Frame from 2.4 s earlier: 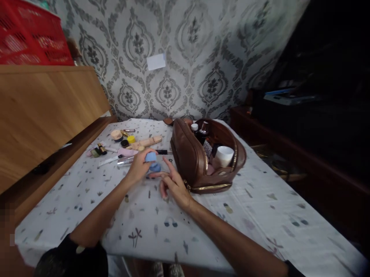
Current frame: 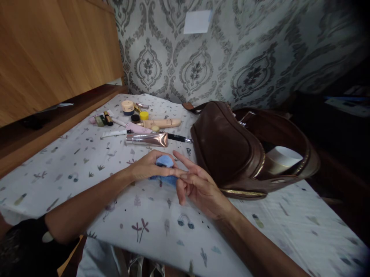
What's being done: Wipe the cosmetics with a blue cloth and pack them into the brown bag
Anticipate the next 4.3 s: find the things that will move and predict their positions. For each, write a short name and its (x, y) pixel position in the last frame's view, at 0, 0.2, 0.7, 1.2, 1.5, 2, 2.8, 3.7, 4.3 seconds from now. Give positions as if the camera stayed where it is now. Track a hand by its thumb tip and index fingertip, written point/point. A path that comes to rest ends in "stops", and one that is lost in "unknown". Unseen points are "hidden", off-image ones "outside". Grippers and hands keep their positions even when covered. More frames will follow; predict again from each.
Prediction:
blue cloth: (166, 168) (166, 168) (166, 168) (164, 168) (163, 143) (182, 139) (169, 168) (160, 151) (156, 148)
black tube with silver cap: (177, 138) (177, 138) (177, 138) (177, 138) (177, 138) (186, 140) (178, 160) (169, 163) (162, 160)
left hand: (176, 172)/(175, 172) (176, 173)/(174, 172) (177, 173)/(175, 172) (171, 171)/(174, 170) (172, 142)/(171, 141) (177, 136)/(180, 137) (163, 158)/(179, 155) (166, 148)/(165, 149) (154, 147)/(158, 143)
right hand: (179, 175)/(172, 151) (176, 171)/(171, 152) (177, 178)/(171, 153) (179, 180)/(170, 151) (180, 166)/(171, 151) (179, 177)/(173, 149) (193, 155)/(181, 152) (182, 164)/(177, 164) (175, 152)/(177, 162)

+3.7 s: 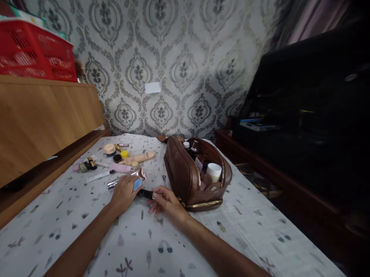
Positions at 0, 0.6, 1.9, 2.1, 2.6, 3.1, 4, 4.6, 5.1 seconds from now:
left hand: (141, 181)/(142, 182) (133, 182)/(136, 177) (145, 187)/(141, 190) (144, 186)/(140, 191) (142, 184)/(139, 191) (140, 181)/(136, 191) (142, 184)/(141, 187) (143, 185)/(140, 188) (143, 187)/(140, 190)
right hand: (151, 192)/(152, 193) (146, 183)/(151, 191) (145, 187)/(153, 195) (145, 189)/(151, 196) (145, 191)/(146, 187) (145, 194)/(148, 182) (148, 186)/(153, 199) (143, 192)/(151, 199) (143, 192)/(152, 202)

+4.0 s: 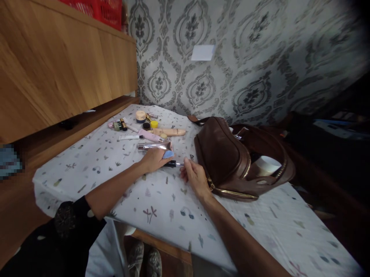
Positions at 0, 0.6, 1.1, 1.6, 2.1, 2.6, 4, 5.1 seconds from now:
blue cloth: (168, 155) (168, 154) (170, 156) (172, 165) (168, 161) (167, 160) (172, 164) (233, 170)
black tube with silver cap: (172, 163) (171, 164) (171, 165) (179, 165) (176, 162) (177, 162) (185, 162) (288, 136)
left hand: (174, 154)/(170, 157) (175, 156)/(169, 158) (175, 157)/(168, 159) (177, 171)/(173, 163) (170, 167)/(169, 162) (167, 164)/(168, 160) (180, 170)/(178, 166) (239, 169)/(253, 157)
right hand: (184, 157)/(182, 171) (177, 162)/(181, 170) (177, 162)/(181, 173) (180, 159)/(185, 173) (180, 160)/(179, 159) (185, 158)/(185, 162) (198, 155)/(195, 163) (291, 137)/(281, 138)

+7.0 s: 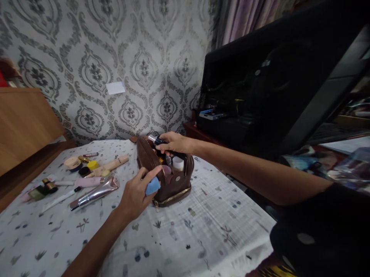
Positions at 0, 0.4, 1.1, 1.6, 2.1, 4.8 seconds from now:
blue cloth: (153, 186) (153, 186) (153, 187) (152, 187) (152, 187) (134, 208)
left hand: (158, 182)/(162, 165) (156, 184)/(161, 165) (155, 183)/(161, 166) (155, 184)/(161, 166) (155, 184)/(160, 165) (127, 212)/(137, 189)
right hand: (156, 138)/(160, 139) (171, 147)/(164, 143) (163, 151)/(163, 153) (161, 151)/(160, 153) (162, 156)/(159, 157) unknown

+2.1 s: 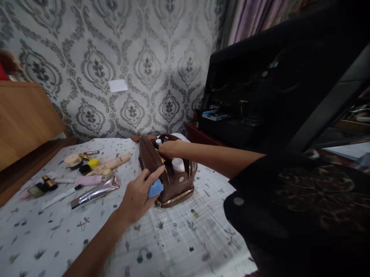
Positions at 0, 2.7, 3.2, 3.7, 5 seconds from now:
blue cloth: (155, 189) (135, 209) (101, 192) (70, 193) (89, 171)
left hand: (158, 186)/(163, 166) (128, 213)/(139, 190) (99, 197)/(105, 187) (64, 197)/(70, 189) (91, 173)/(88, 170)

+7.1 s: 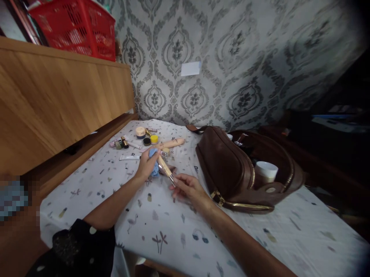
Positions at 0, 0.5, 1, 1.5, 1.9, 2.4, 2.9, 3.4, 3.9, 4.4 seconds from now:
blue cloth: (154, 163) (164, 171) (160, 169) (168, 165) (172, 168) (167, 164) (167, 177) (162, 175) (161, 174) (159, 171)
beige tube with metallic cap: (165, 168) (172, 171) (168, 168) (173, 173) (173, 176) (172, 173) (182, 175) (180, 182) (177, 179) (177, 181)
left hand: (160, 149)/(158, 154) (173, 159)/(162, 151) (162, 151)/(158, 153) (172, 163)/(171, 158) (173, 169)/(170, 168) (171, 162)/(169, 170) (173, 159)/(174, 166) (175, 161)/(174, 163) (171, 157)/(166, 164) (167, 155)/(164, 162)
right hand: (172, 178)/(172, 181) (173, 179)/(175, 177) (175, 174)/(175, 181) (177, 173)/(175, 175) (173, 176)/(171, 175) (173, 180)/(174, 167) (179, 172)/(177, 177) (172, 178)/(175, 182) (170, 182)/(173, 176) (171, 180)/(172, 178)

